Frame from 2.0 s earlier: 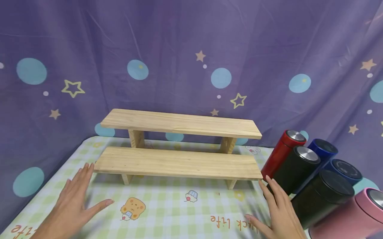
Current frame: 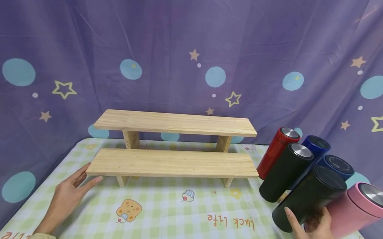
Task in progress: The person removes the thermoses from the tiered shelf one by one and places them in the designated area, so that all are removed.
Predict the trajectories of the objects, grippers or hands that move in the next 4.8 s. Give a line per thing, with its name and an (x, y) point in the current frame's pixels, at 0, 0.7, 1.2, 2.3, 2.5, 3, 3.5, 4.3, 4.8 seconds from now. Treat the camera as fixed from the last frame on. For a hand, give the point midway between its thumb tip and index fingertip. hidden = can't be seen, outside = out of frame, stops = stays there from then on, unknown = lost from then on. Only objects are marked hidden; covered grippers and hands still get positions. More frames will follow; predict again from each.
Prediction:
black thermos with black lid: (308, 197) (309, 197) (307, 196) (296, 186) (293, 182) (286, 177) (275, 169) (260, 155) (249, 149)
right hand: (298, 206) (299, 205) (297, 204) (285, 192) (282, 190) (275, 184) (264, 178) (250, 164) (238, 159)

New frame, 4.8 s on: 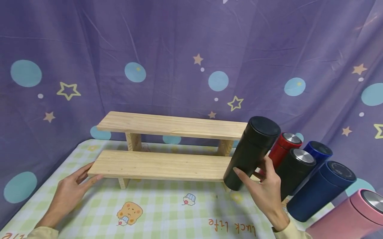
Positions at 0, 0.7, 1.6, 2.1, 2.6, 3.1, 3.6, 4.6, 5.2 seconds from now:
black thermos with black lid: (251, 153) (236, 144) (221, 132) (214, 127) (205, 118) (198, 111) (192, 105) (188, 96) (185, 92)
right hand: (240, 163) (225, 152) (211, 140) (203, 135) (195, 126) (189, 119) (184, 113) (180, 103) (178, 97)

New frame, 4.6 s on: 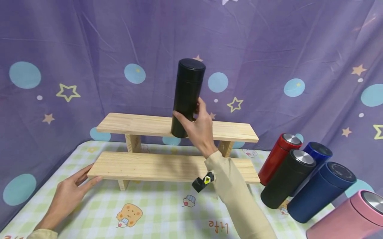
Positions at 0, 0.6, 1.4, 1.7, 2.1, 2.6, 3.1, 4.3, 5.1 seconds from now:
black thermos with black lid: (187, 97) (185, 93) (180, 93) stops
right hand: (180, 104) (178, 98) (176, 98) (175, 98) (176, 103) (183, 110) (194, 120) (225, 148) (241, 168)

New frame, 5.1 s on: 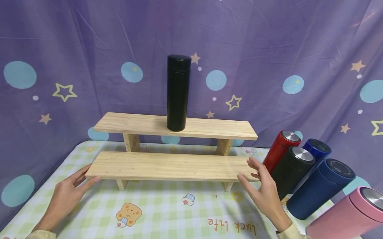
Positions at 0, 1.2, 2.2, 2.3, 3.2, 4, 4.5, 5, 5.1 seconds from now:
right hand: (240, 167) (279, 188) (287, 185) (286, 185) (282, 181) (281, 180) (280, 180) (282, 178) (282, 177)

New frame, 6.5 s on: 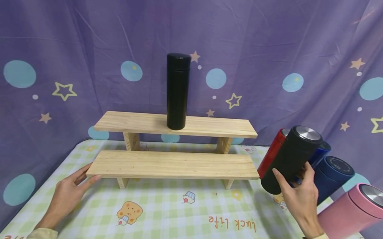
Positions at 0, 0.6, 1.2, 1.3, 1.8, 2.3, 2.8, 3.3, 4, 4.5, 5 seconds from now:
black thermos with silver-topped lid: (291, 159) (282, 154) (271, 150) (269, 148) (261, 143) (250, 137) (244, 126) (238, 119) (231, 111) (226, 107) (223, 104)
right hand: (283, 164) (273, 160) (263, 156) (262, 155) (253, 150) (242, 143) (234, 133) (229, 125) (221, 118) (218, 114) (215, 111)

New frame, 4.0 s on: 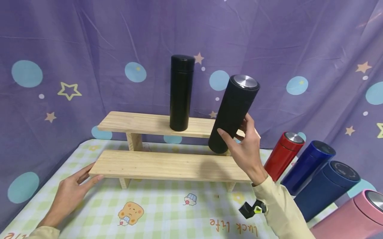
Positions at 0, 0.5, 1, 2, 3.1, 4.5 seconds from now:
black thermos with silver-topped lid: (234, 114) (229, 109) (226, 106) (223, 97) (216, 97) (216, 97)
right hand: (224, 120) (221, 116) (218, 113) (215, 102) (210, 101) (220, 118)

